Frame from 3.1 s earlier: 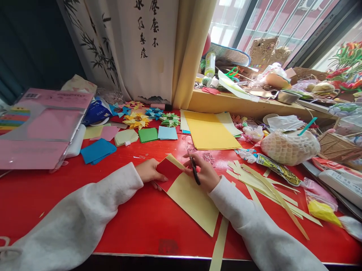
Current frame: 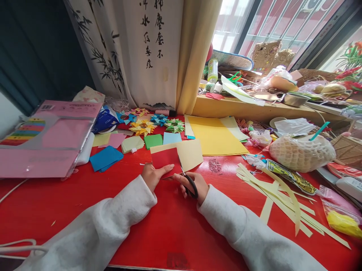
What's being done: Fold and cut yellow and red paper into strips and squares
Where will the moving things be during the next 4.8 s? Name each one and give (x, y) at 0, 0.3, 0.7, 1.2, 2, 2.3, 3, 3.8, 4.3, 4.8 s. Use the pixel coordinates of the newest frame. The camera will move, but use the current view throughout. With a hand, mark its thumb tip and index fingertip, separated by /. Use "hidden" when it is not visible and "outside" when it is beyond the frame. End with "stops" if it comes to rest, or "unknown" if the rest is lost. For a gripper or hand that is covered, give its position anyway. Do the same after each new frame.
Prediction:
black-handled scissors: (187, 181) (187, 181) (186, 181) (186, 180) (185, 180) (188, 181) (189, 188) (190, 184) (188, 183) (187, 182)
red paper square with yellow backing: (166, 162) (166, 162) (166, 162) (166, 162) (160, 159) (159, 159) (169, 168) stops
pale yellow paper sheets: (189, 154) (190, 155) (190, 155) (191, 156) (187, 153) (186, 155) (202, 166) (202, 162) (200, 161) (198, 161)
left hand: (176, 165)/(172, 171) (176, 164)/(172, 170) (176, 164)/(172, 172) (175, 165)/(164, 175) (170, 162)/(167, 164) (166, 161)/(164, 162) (177, 171)/(178, 169) (177, 172)/(178, 179) (177, 172)/(178, 179) (176, 170)/(175, 179)
right hand: (176, 177)/(179, 185) (176, 176)/(176, 184) (175, 176)/(173, 182) (174, 176)/(182, 187) (175, 175)/(173, 185) (179, 174)/(175, 188) (178, 182)/(175, 201) (179, 176)/(179, 190) stops

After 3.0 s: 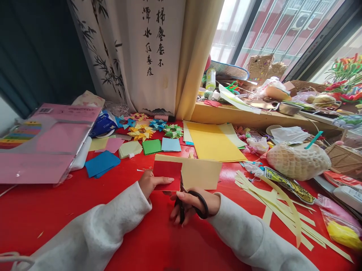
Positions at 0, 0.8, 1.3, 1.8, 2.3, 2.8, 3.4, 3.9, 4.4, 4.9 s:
black-handled scissors: (187, 197) (188, 193) (187, 192) (185, 190) (185, 190) (185, 189) (186, 189) (186, 187) stops
left hand: (175, 179)/(177, 176) (175, 179)/(176, 187) (176, 179)/(176, 187) (174, 177)/(173, 186) (175, 178)/(173, 188) (176, 180)/(174, 194) (175, 182)/(175, 195) (176, 182)/(176, 192) (177, 183)/(179, 193) (177, 183)/(178, 190)
right hand: (177, 191)/(172, 211) (177, 184)/(176, 198) (179, 182)/(178, 198) (176, 183)/(175, 197) (177, 179)/(177, 196) (176, 179)/(176, 196) (175, 179)/(180, 196) (176, 180)/(180, 195) (175, 177)/(180, 192) (173, 179)/(180, 190)

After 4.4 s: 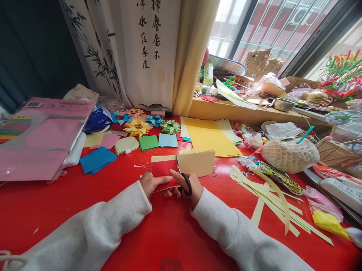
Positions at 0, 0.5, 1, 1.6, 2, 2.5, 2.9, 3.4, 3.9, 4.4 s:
black-handled scissors: (183, 179) (181, 180) (181, 178) (189, 168) (198, 165) (188, 170) (186, 176) (185, 181) stops
red paper square with yellow backing: (165, 172) (164, 174) (164, 176) (165, 180) (172, 168) (163, 164) (161, 163) (157, 160) stops
pale yellow paper sheets: (196, 163) (196, 165) (195, 166) (183, 170) stops
left hand: (174, 177)/(176, 187) (174, 177)/(174, 185) (175, 179)/(175, 183) (169, 187)/(171, 186) (167, 168)/(168, 167) (168, 168)/(168, 171) unknown
right hand: (172, 172)/(177, 186) (170, 173)/(177, 185) (170, 172)/(177, 185) (174, 173)/(177, 169) (183, 168)/(189, 161) (177, 173)/(181, 166) (176, 179)/(175, 180) (175, 182)/(171, 181) (175, 182)/(172, 181) (174, 182)/(174, 186)

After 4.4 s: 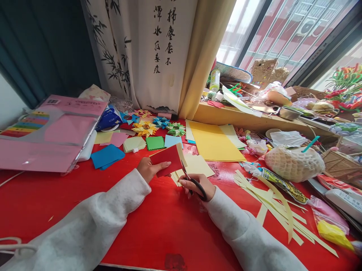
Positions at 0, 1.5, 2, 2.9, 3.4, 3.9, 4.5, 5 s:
red paper square with yellow backing: (166, 160) (168, 164) (169, 164) (170, 166) (171, 170) (172, 172) stops
left hand: (172, 163)/(172, 167) (173, 166)/(173, 172) (174, 166)/(172, 172) (175, 170)/(174, 174) (177, 173)/(176, 175) (178, 175)/(177, 177) (178, 177)/(176, 178) (179, 178)/(176, 179)
right hand: (181, 181)/(180, 185) (179, 182)/(182, 187) (178, 182)/(182, 186) (178, 180)/(181, 182) (179, 178)/(182, 183) (179, 178)/(185, 162) (179, 178)/(177, 173) (180, 178)/(183, 181)

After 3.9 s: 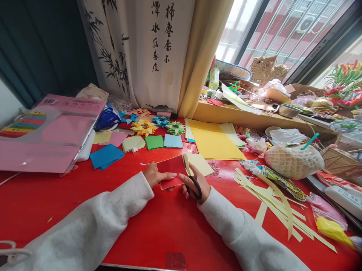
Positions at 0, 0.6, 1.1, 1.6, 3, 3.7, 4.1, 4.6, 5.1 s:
black-handled scissors: (192, 181) (191, 181) (191, 179) (192, 179) (277, 192) (302, 178) (220, 170) (203, 165) (204, 166)
red paper square with yellow backing: (172, 171) (172, 172) (173, 173) (173, 174) (172, 172) (173, 174) (175, 177) (178, 173) (179, 174)
left hand: (178, 174)/(177, 176) (178, 176)/(176, 178) (179, 177)/(176, 178) (179, 178)/(178, 178) (178, 178)/(175, 176) (179, 180)/(177, 175) (179, 182)/(179, 177) (180, 176)/(179, 173) (173, 169)/(177, 157)
right hand: (179, 177)/(185, 161) (179, 177)/(177, 172) (180, 177)/(183, 180) (179, 176)/(184, 181) (274, 191)/(279, 188) (310, 180)/(312, 183) (208, 177)/(210, 166) (190, 168)/(193, 162) (191, 169)/(192, 160)

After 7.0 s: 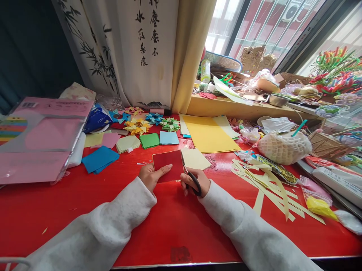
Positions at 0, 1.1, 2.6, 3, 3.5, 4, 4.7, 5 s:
red paper square with yellow backing: (169, 166) (170, 168) (171, 170) (171, 170) (171, 172) (174, 174) (171, 171) (172, 172)
left hand: (173, 164)/(173, 164) (175, 167)/(175, 170) (175, 168)/(176, 173) (176, 168)/(178, 172) (176, 169)/(177, 174) (179, 173)/(179, 171) (175, 170)/(175, 171) (175, 171)/(175, 173)

